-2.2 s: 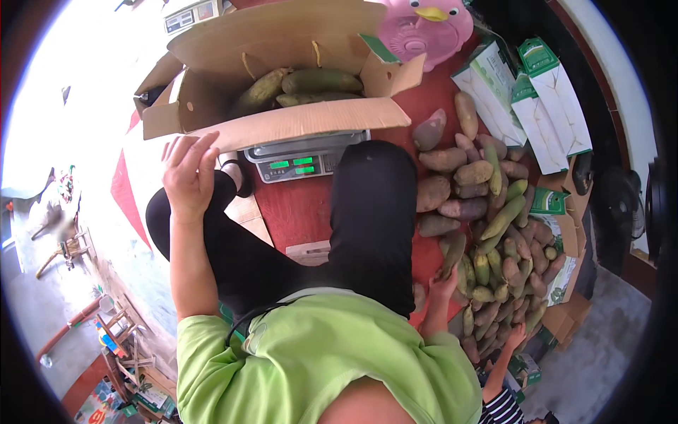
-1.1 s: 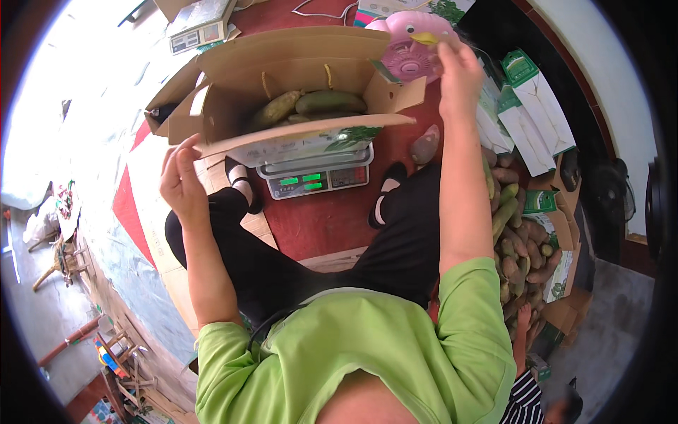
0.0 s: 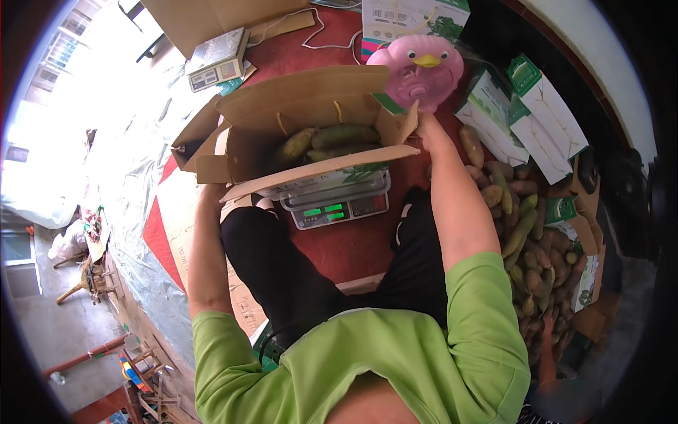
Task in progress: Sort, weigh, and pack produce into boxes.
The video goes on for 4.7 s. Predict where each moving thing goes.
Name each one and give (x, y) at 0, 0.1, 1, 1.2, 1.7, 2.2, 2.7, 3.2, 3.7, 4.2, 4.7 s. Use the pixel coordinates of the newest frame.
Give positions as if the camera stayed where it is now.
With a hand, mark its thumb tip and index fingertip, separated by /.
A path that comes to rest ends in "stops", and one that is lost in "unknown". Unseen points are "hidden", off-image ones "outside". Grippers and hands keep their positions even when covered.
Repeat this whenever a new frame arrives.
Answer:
open cardboard box of radishes: (302, 132) (300, 133) (192, 204) (172, 250) (214, 348) (216, 347) hidden hidden hidden hidden hidden
thick green radish: (344, 137) (344, 137) (221, 167) (196, 218) hidden hidden hidden hidden hidden hidden hidden
left hand: (227, 163)/(231, 160) (230, 157)/(233, 155) (147, 237)/(151, 226) (146, 292)/(149, 281) (188, 378)/(191, 372) (158, 321)/(156, 315) (220, 199)/(223, 186) (358, 182)/(367, 174) (372, 170)/(381, 161) (406, 164)/(409, 149) (392, 193)/(391, 184)
right hand: (402, 109)/(394, 113) (402, 109)/(395, 112) (285, 95)/(275, 98) (225, 175)/(213, 172) (232, 300)/(234, 302) (199, 274)/(192, 272) (443, 126)/(440, 118) (499, 162)/(511, 158) (513, 126)/(521, 125) (498, 168)/(501, 164) (520, 132)/(538, 115)

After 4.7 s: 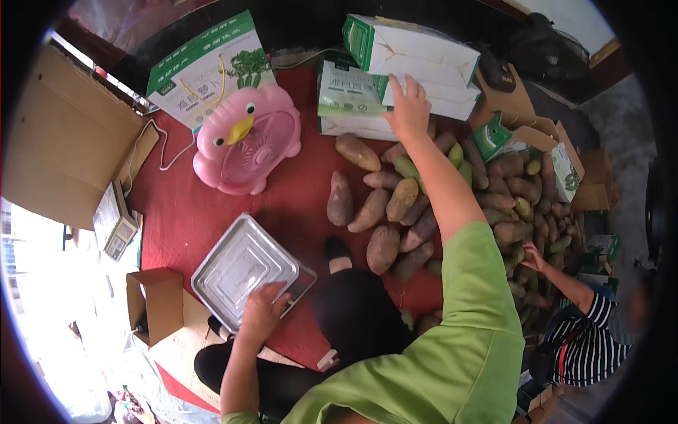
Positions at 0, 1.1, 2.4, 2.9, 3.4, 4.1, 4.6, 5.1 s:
green and white gift box with yellow handles: (432, 99) (421, 64) (403, 54) (303, 99) (168, 280) (205, 332) (213, 304) (213, 300)
left hand: (287, 298)/(283, 288) (291, 301)/(288, 290) (281, 305)/(277, 289) (185, 288)/(186, 269) (144, 353)/(149, 334) (224, 367)/(220, 354) (207, 364)/(193, 348) (206, 359)/(205, 347)
right hand: (387, 112)/(394, 79) (424, 37)/(451, 54) (432, 85)/(426, 88) (442, 196)/(407, 171) (267, 227)/(243, 203) (202, 288)/(212, 259) (229, 250)/(231, 238) (222, 230)/(221, 222)

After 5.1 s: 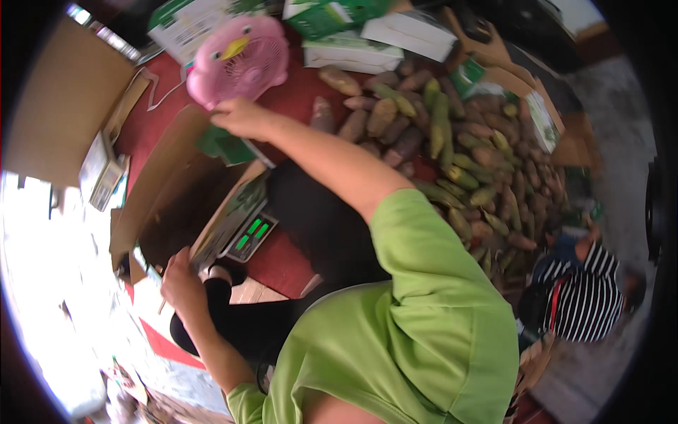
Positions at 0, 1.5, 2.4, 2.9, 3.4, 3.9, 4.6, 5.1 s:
green radish: (432, 192) (413, 204) (415, 166) (403, 158) (383, 161) (378, 162) (376, 170) (381, 130)
left hand: (184, 263)/(184, 250) (164, 267)/(156, 264) (165, 269)/(158, 264) (167, 265)/(161, 263) (169, 262)/(163, 258) (177, 252)/(170, 246) stops
right hand: (213, 120)/(212, 118) (404, 196)/(411, 188) (412, 170)/(421, 153) (406, 178)/(418, 172) (380, 182)/(389, 180) (370, 181)/(386, 178) (365, 178)/(365, 181) (364, 159)/(360, 142)

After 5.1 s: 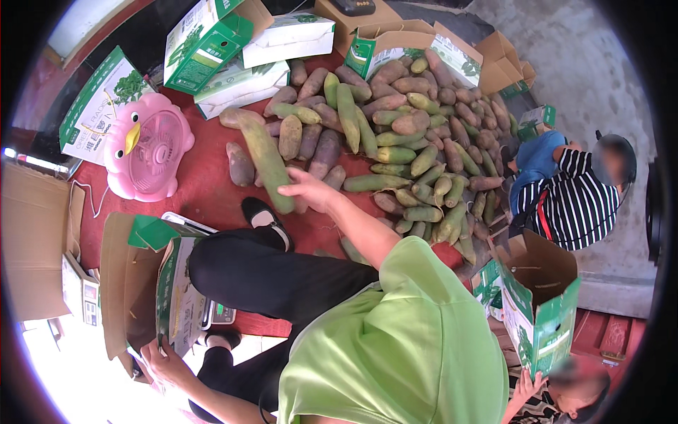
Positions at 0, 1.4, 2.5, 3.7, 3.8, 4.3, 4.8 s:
green radish: (269, 164) (86, 282) (147, 315) hidden hidden hidden hidden
left hand: (162, 340)/(158, 341) (166, 341)/(162, 342) (167, 341)/(161, 341) (178, 350)/(174, 346) (176, 348)/(172, 343) (165, 342)/(160, 340) (162, 342)/(158, 343)
right hand: (280, 190)/(273, 174) (122, 308)/(88, 265) (161, 291)/(144, 292) (180, 269)/(179, 269) (163, 299)/(156, 296) (274, 211)/(270, 207) (339, 199)/(338, 194)

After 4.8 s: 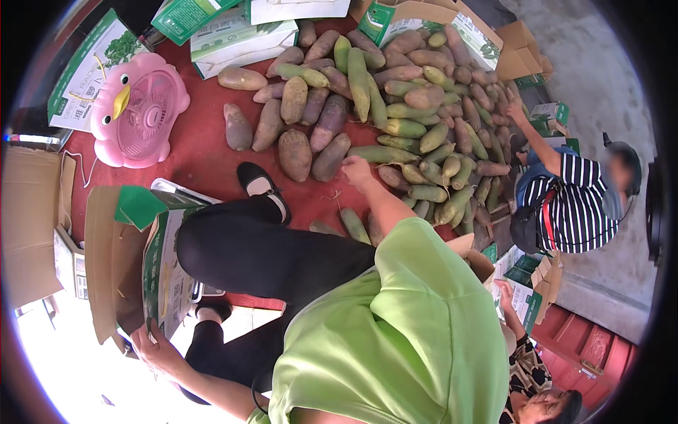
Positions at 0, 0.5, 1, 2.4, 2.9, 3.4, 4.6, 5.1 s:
long green radish: (359, 83) (359, 83) (364, 74) (130, 317) hidden hidden hidden hidden
right hand: (343, 170)/(342, 164) (348, 119)/(367, 116) (348, 96)/(358, 98) (135, 297)/(145, 280) (198, 190)/(191, 179) (323, 196)/(322, 191) (380, 153)/(382, 158) (297, 84)/(293, 101)

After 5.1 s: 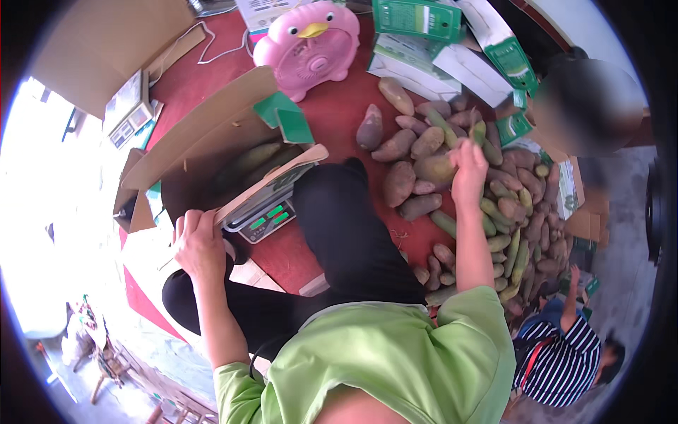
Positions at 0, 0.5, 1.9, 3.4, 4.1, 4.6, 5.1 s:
pale green radish: (436, 170) (250, 120) hidden hidden hidden hidden hidden
long green radish: (481, 183) (481, 183) (481, 183) (448, 139) (220, 159) (222, 199) hidden
left hand: (214, 221)/(212, 215) (215, 222)/(215, 215) (202, 217)/(198, 216) (202, 232)/(187, 228) (195, 234)/(185, 225) (194, 234)/(186, 227) (191, 230)/(184, 225)
right hand: (468, 141)/(456, 149) (246, 57)/(231, 60) (447, 211)/(449, 211) (466, 169)/(458, 167) (235, 140)/(261, 129) (210, 185)/(217, 157) (389, 166)/(386, 163)

